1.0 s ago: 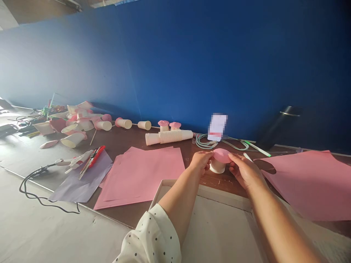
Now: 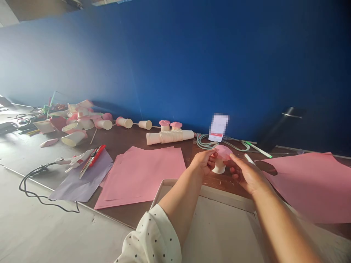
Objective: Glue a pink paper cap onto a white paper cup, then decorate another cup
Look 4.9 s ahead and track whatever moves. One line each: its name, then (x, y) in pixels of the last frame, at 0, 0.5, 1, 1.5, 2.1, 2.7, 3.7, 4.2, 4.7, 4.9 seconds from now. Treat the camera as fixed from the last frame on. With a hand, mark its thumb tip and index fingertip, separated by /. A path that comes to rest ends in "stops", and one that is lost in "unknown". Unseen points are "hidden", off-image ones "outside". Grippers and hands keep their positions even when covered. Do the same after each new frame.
right hand: (227, 154)/(228, 157) (227, 157)/(230, 156) (230, 155)/(233, 152) (227, 153)/(230, 148) (229, 152)/(229, 155) (230, 152)/(225, 146) (234, 151)/(232, 149) (226, 156)/(228, 156) stops

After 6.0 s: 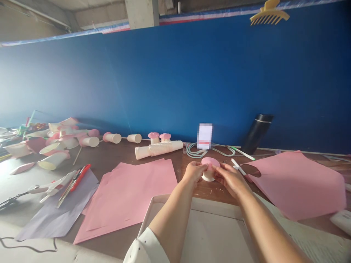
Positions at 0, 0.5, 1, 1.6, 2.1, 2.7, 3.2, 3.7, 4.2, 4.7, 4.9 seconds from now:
right hand: (213, 164)/(212, 163) (216, 160)/(218, 159) (209, 163)/(209, 156) (209, 162)/(208, 158) (210, 163)/(209, 158) (210, 162)/(207, 158) (210, 162)/(207, 159) (212, 165)/(213, 157) stops

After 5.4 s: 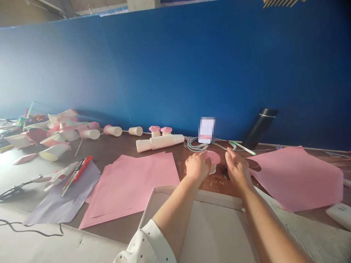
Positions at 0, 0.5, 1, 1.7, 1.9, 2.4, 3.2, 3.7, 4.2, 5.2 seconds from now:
right hand: (227, 152)/(226, 148) (219, 155)/(222, 150) (214, 158)/(221, 151) (215, 159)/(214, 152) (214, 158)/(214, 152) (215, 158)/(214, 152) (216, 158)/(213, 152) (218, 157)/(216, 150) (218, 158)/(215, 151) (221, 156)/(220, 148)

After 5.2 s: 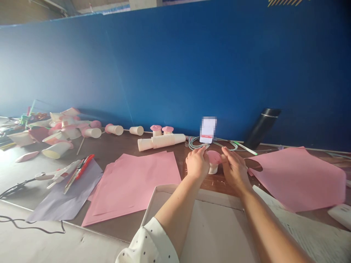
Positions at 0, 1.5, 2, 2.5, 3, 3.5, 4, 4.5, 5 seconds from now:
left hand: (206, 154)/(206, 147) (210, 157)/(209, 151) (213, 156)/(212, 151) (211, 157)/(211, 151) (212, 156)/(208, 148) (213, 157)/(209, 150) (212, 156)/(207, 148) (208, 153)/(205, 145) (208, 154)/(205, 146)
right hand: (223, 156)/(221, 148) (216, 156)/(215, 149) (215, 156)/(215, 151) (215, 157)/(215, 152) (221, 153)/(222, 146) (218, 150)/(215, 147) (218, 142)/(215, 139) (217, 139)/(208, 133) (217, 136)/(208, 129)

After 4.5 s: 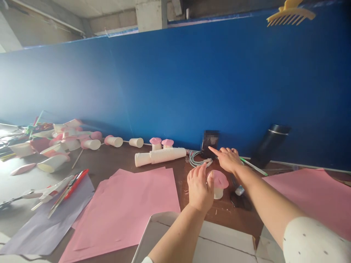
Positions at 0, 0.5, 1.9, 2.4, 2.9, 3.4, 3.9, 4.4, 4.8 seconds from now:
left hand: (210, 173)/(206, 163) (210, 174)/(206, 164) (209, 174)/(206, 164) (209, 174)/(206, 164) (209, 174)/(207, 164) (212, 176)/(213, 167) (212, 177)/(213, 169) (211, 177)/(213, 170) (211, 176)/(211, 167)

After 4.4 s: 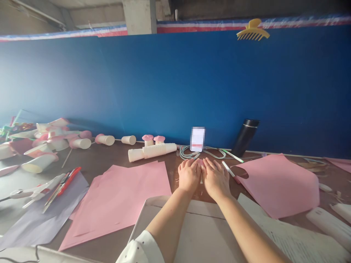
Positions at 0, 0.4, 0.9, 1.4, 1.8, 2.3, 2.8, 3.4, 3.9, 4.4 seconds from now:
left hand: (197, 165)/(200, 160) (198, 165)/(198, 157) (193, 162)/(192, 153) (200, 166)/(199, 158) (200, 166)/(199, 159) (200, 166)/(199, 159) (201, 165)/(201, 158) (201, 166)/(201, 160) (200, 166)/(201, 159) (196, 164)/(196, 155)
right hand: (203, 166)/(202, 160) (206, 165)/(206, 155) (217, 163)/(217, 155) (207, 167)/(207, 159) (206, 167)/(207, 160) (208, 166)/(208, 158) (205, 164)/(203, 159) (204, 163)/(201, 160) (204, 164)/(202, 159) (215, 163)/(213, 156)

